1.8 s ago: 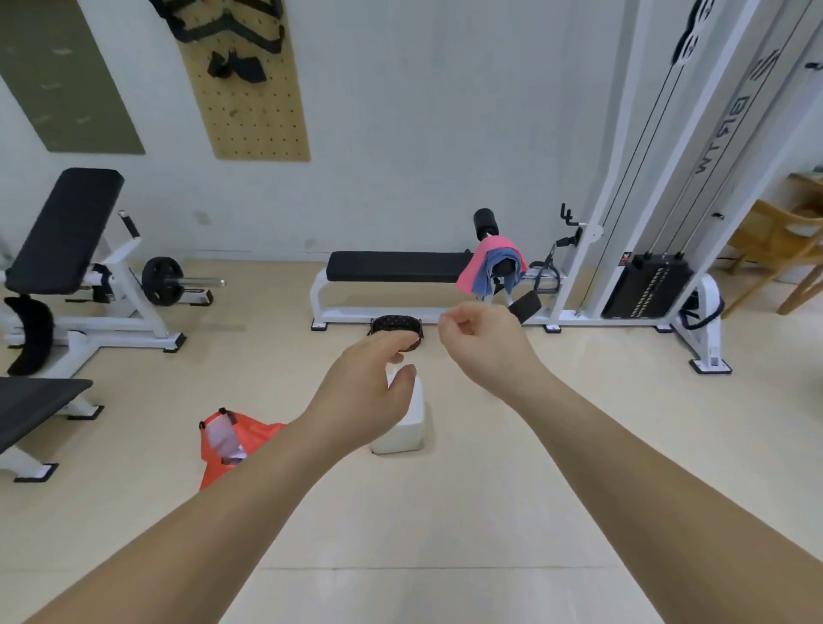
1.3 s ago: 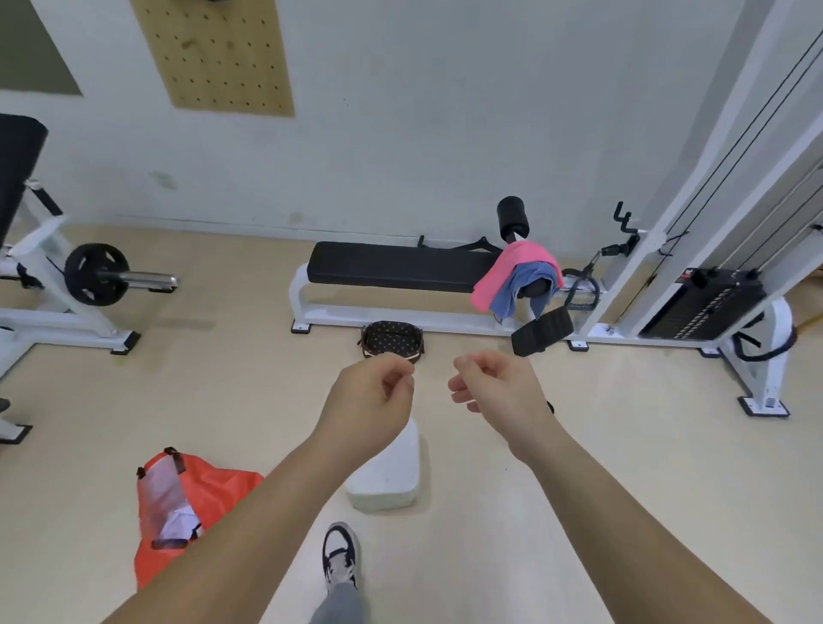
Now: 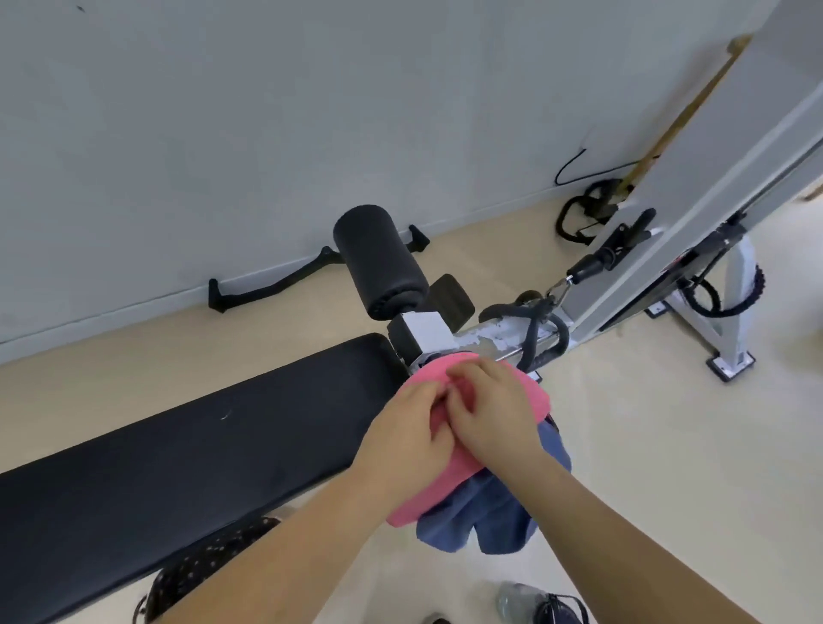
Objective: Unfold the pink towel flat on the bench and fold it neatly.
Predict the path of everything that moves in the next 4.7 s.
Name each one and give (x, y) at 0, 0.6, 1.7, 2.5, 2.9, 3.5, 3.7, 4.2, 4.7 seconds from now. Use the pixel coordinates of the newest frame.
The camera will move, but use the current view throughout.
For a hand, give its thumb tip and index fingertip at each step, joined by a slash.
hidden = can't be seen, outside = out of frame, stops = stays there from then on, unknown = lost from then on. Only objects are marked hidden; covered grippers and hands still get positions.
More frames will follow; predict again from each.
pink towel: (460, 431) (406, 487) outside (124, 621) (161, 506) (188, 477) (181, 488) (158, 503) (136, 507)
left hand: (447, 419)/(461, 398) (426, 427)/(419, 434) outside outside (4, 502)/(3, 514) outside outside outside outside
right hand: (457, 390)/(450, 376) (435, 400)/(442, 418) outside (286, 500)/(265, 498) (265, 411)/(260, 408) (54, 532)/(67, 481) (14, 579)/(40, 497) (4, 583)/(39, 491) outside/(27, 477)

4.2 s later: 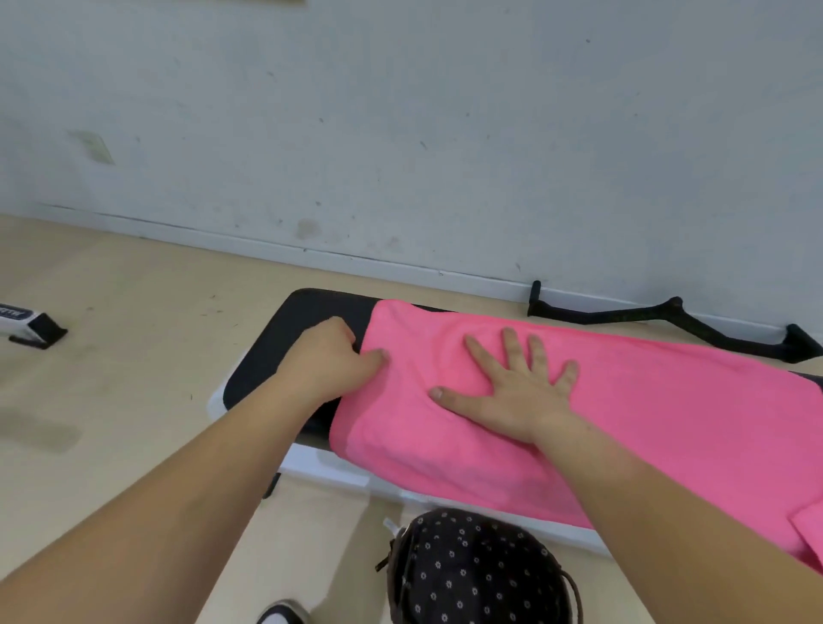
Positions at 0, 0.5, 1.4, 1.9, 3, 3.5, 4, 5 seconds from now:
pink towel: (585, 418) (567, 406) (518, 414) (537, 405) (521, 405) (554, 426) (549, 413) (441, 406)
left hand: (377, 354)/(349, 355) (349, 326)/(334, 333) (712, 464)/(666, 430) (674, 423)/(655, 421) (665, 422)/(654, 420) outside outside (355, 408)/(339, 395)
right hand: (436, 392)/(469, 335) (420, 361)/(463, 318) (809, 514)/outside (779, 379)/(792, 395) (804, 407)/(808, 416) (795, 382)/(806, 405) outside (400, 277)/(406, 281)

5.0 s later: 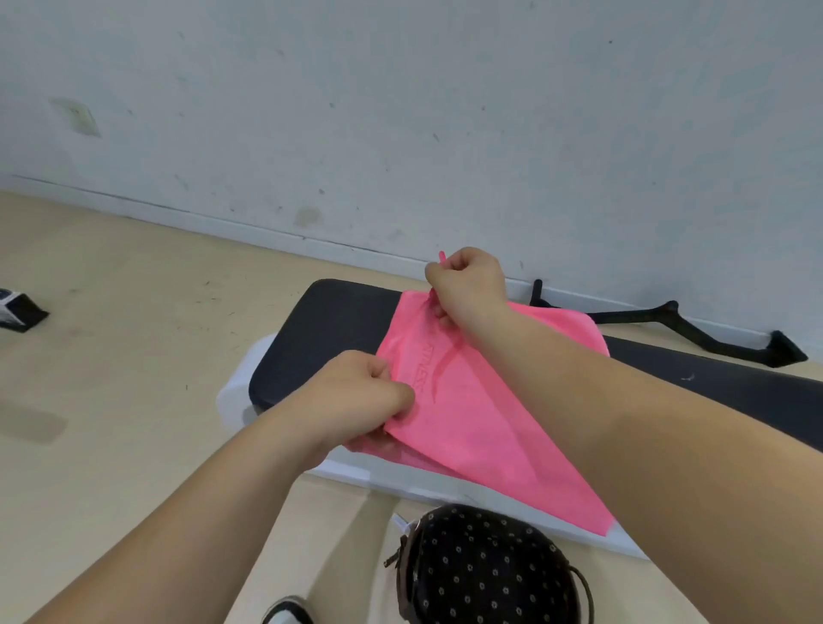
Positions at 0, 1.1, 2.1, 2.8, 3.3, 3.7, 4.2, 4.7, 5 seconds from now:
pink towel: (482, 405) (529, 409) (585, 440) (625, 429) (745, 495) outside outside (630, 468) (592, 446)
left hand: (397, 407)/(384, 393) (438, 370)/(424, 370) (514, 390)/(484, 391) (515, 401)/(499, 403) (617, 414)/(629, 423) (713, 425)/(651, 416) outside/(730, 421) (507, 366)/(513, 365) (495, 322)/(510, 314)
right hand: (434, 272)/(441, 277) (624, 358)/(611, 352) (531, 313)/(538, 313) (644, 290)/(629, 280) outside outside outside (802, 411)/(778, 403) (731, 359)/(719, 349)

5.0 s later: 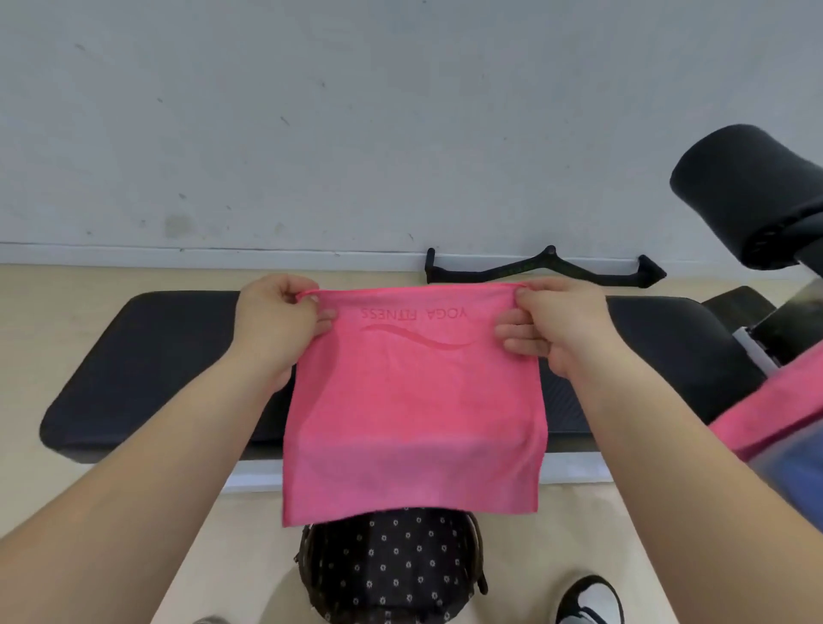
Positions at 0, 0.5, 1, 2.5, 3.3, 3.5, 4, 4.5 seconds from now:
pink towel: (414, 401) (413, 387) (404, 376) (418, 402) (419, 371) (419, 372) (406, 374) (371, 372)
left hand: (308, 302)/(316, 292) (334, 291)/(328, 273) (370, 399)/(357, 387) (264, 419)/(261, 424) (319, 329)/(310, 323) (335, 328)/(316, 328) (338, 338)/(328, 359) (308, 310)/(310, 316)
right hand: (521, 294)/(514, 286) (503, 298)/(501, 286) (437, 386)/(435, 373) (554, 402)/(550, 420) (514, 333)/(506, 319) (514, 330)/(510, 331) (410, 394)/(407, 350) (383, 381)/(400, 344)

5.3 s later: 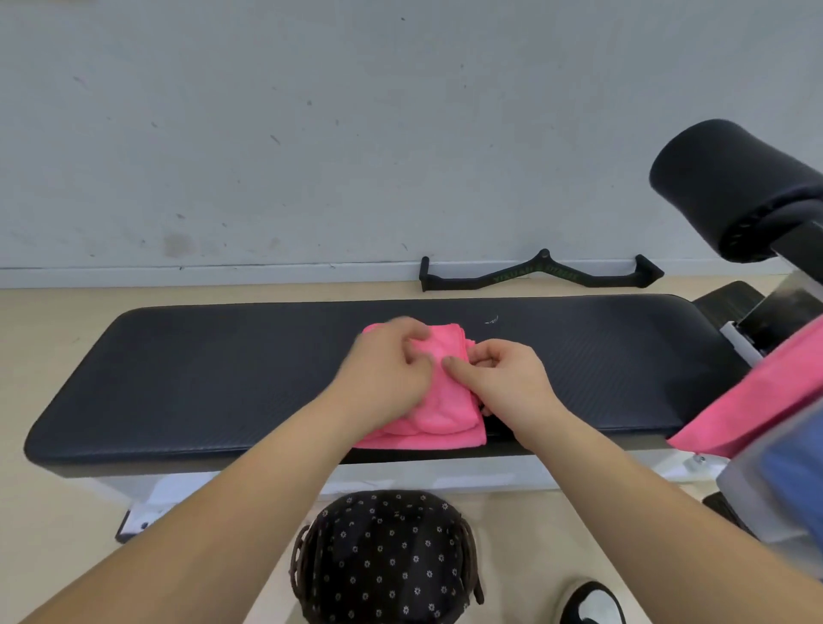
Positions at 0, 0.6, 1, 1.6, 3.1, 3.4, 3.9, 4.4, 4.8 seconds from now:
pink towel: (435, 392) (407, 384) (411, 384) (440, 391) (372, 551) (347, 561) (341, 534) (345, 537) (348, 556)
left hand: (419, 352)/(428, 335) (396, 375)/(369, 374) (404, 376)/(400, 357) (443, 375)/(438, 373) (374, 588)/(360, 568) (306, 569)/(311, 552) (341, 580)/(347, 554) (345, 594)/(355, 537) (358, 568)/(363, 560)
right hand: (448, 359)/(459, 370) (403, 395)/(415, 353) (381, 427)/(419, 338) (459, 351)/(464, 396) (369, 554)/(370, 553) (355, 560)/(357, 561) (361, 569)/(349, 568) (382, 548)/(380, 547) (388, 529)/(396, 552)

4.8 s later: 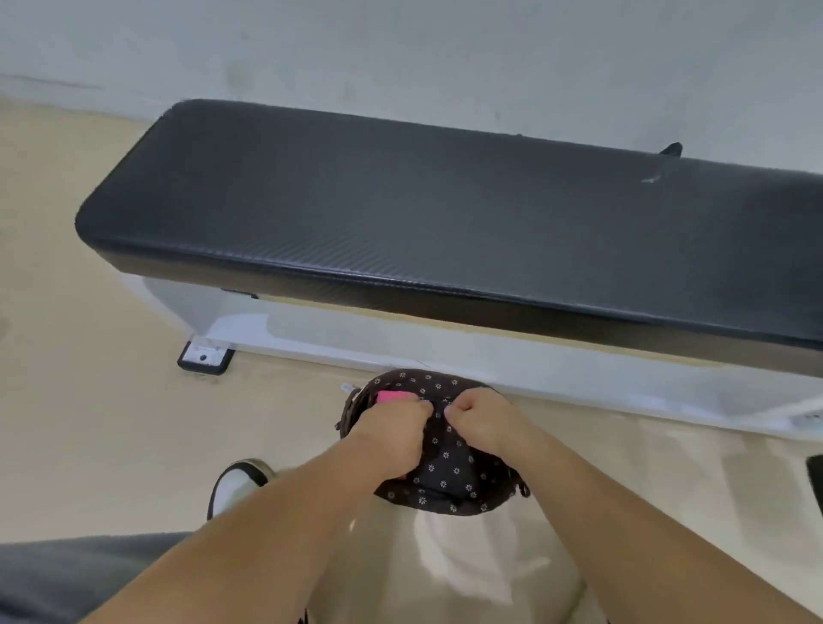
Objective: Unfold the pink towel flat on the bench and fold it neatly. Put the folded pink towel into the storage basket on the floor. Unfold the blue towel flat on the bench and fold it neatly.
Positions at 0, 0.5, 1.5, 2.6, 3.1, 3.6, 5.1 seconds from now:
blue towel: outside outside hidden hidden hidden hidden (525, 281)
left hand: (412, 437)/(419, 431) (739, 371)/(778, 347) unknown
right hand: (449, 408)/(455, 431) (812, 311)/(781, 322) unknown

